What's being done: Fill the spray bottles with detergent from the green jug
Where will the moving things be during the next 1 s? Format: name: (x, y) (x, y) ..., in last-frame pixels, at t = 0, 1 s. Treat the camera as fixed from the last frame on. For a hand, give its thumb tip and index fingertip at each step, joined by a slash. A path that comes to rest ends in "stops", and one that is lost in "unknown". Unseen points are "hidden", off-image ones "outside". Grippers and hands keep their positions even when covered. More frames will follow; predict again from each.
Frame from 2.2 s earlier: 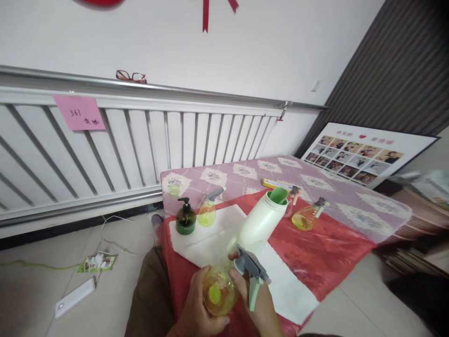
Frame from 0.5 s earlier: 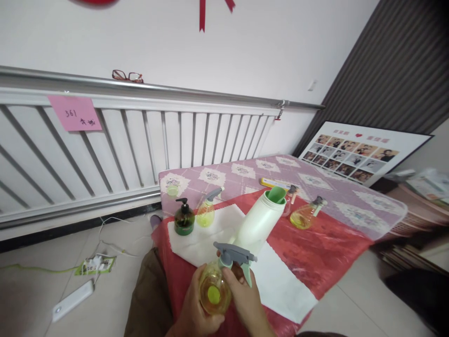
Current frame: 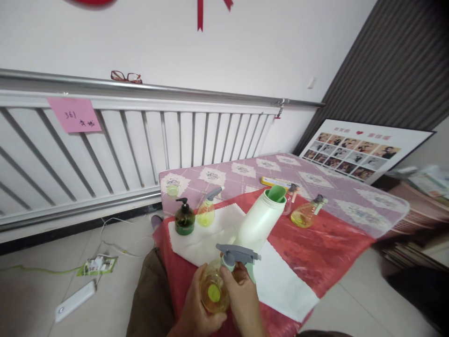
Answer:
right hand: (221, 263)/(220, 259) (226, 263)/(225, 250)

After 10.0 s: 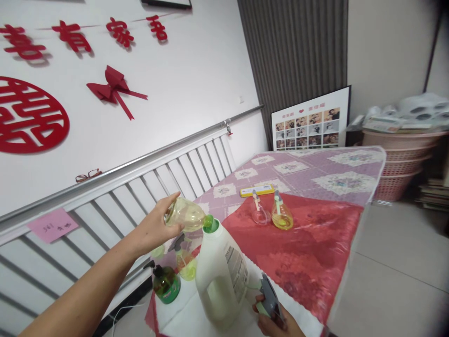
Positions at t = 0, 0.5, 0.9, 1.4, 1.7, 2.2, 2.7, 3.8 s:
clear yellow spray bottle body: (186, 214) (192, 212) (192, 212) (178, 227) (178, 277) outside outside outside
grey and mint trigger spray head: hidden hidden hidden (268, 297) (273, 292) (276, 280) (217, 308) (187, 315)
left hand: (182, 223)/(178, 192) (186, 222)/(189, 189) (188, 222)/(191, 189) (173, 235)/(163, 215) (166, 295)/(166, 268) outside/(179, 324) outside/(174, 327) outside

